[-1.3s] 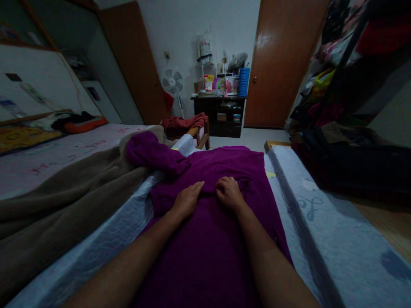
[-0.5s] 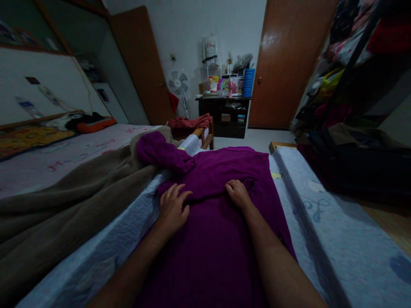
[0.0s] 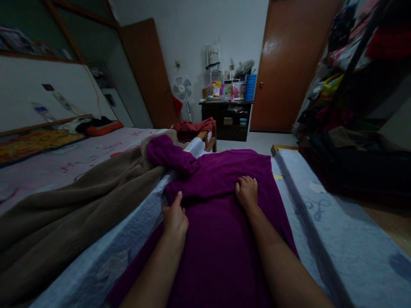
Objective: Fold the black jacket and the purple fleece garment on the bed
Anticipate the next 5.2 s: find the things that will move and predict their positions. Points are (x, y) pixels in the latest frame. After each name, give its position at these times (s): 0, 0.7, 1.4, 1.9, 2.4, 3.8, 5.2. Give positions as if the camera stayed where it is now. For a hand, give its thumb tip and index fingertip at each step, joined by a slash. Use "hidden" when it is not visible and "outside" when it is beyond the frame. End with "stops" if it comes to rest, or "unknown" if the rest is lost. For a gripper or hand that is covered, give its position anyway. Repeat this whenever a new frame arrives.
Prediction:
purple fleece garment: (213, 214) (221, 200) (222, 198) (222, 198) (222, 197) (222, 199) (226, 197)
left hand: (182, 191)/(179, 195) (217, 190)/(218, 188) (236, 196)/(226, 189) (234, 188)/(220, 174) (241, 206)/(242, 186) (225, 193)/(222, 179) (230, 183)/(240, 179)
right hand: (238, 183)/(237, 180) (258, 166)/(255, 161) (252, 170)/(253, 163) (251, 169)/(253, 163) (252, 169)/(254, 161) (249, 174)/(249, 172) (253, 178)/(251, 178)

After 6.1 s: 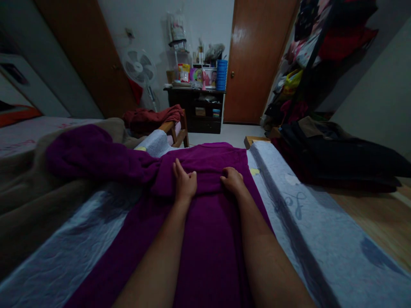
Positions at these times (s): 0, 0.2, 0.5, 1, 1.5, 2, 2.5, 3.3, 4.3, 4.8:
right hand: (222, 176)/(222, 171) (221, 178)/(222, 171) (227, 172)/(224, 167) (226, 170)/(225, 167) (223, 179)/(223, 181) (214, 157)/(213, 150) (215, 158)/(213, 154) unknown

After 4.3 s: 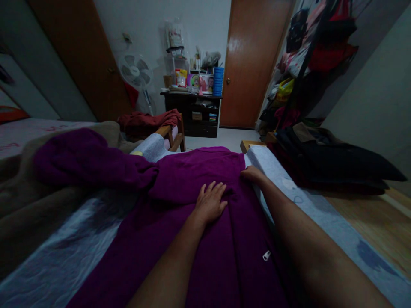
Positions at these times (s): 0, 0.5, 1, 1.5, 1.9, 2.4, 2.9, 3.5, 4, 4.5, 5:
left hand: (226, 202)/(227, 186) (222, 199)/(228, 187) (223, 198)/(228, 187) (216, 196)/(225, 186) (214, 192)/(221, 184) (214, 189)/(217, 186) (218, 192)/(219, 189) (216, 190)/(220, 188) (218, 193)/(219, 190) (216, 188)/(220, 187) (218, 188)/(222, 186)
right hand: (242, 174)/(242, 176) (246, 167)/(247, 166) (229, 166)/(233, 160) (227, 175)/(231, 170) (226, 189)/(231, 180) (237, 192)/(232, 186) (234, 192)/(232, 183) (229, 188)/(227, 189) (236, 190)/(234, 187) (235, 193)/(231, 188) (234, 193)/(231, 187)

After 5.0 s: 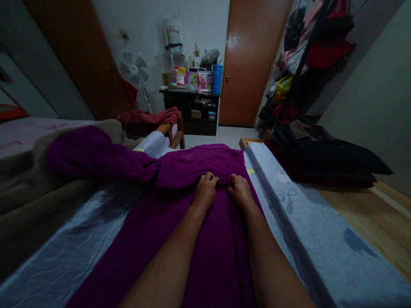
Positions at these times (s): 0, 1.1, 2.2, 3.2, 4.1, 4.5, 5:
left hand: (216, 183)/(220, 181) (216, 186)/(218, 188) (214, 183)/(211, 182) (215, 188)/(207, 176) unknown
right hand: (232, 188)/(229, 182) (232, 187)/(229, 185) (227, 188)/(222, 180) (211, 165)/(215, 156) (221, 161)/(225, 154) (219, 179)/(222, 168) (223, 185)/(225, 176)

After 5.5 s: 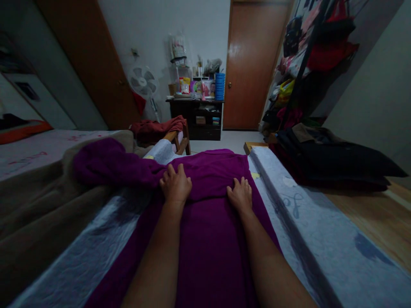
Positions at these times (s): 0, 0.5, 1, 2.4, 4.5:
purple fleece garment: (203, 210) (204, 209) (204, 209) (201, 239) (197, 271)
left hand: (188, 177)/(182, 165) (204, 183)/(206, 167) (209, 183)/(206, 172) (233, 249)/(242, 234) outside/(244, 294)
right hand: (229, 188)/(235, 179) (231, 183)/(234, 179) (238, 179)/(236, 178) (244, 189)/(240, 191) unknown

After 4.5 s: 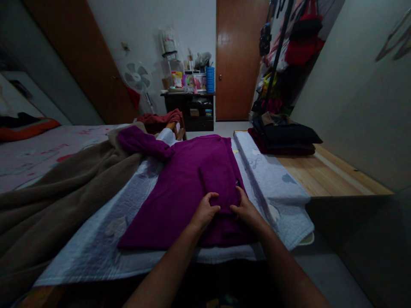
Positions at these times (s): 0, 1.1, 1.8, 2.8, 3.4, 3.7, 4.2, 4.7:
purple fleece garment: (196, 187) (198, 184) (198, 184) (200, 175) (200, 172) stops
left hand: (219, 208)/(219, 195) (218, 201)/(218, 189) (235, 210)/(234, 195) (216, 167)/(213, 159) (215, 164)/(216, 156) (215, 166)/(220, 157) (216, 165)/(220, 158) (205, 157)/(206, 157)

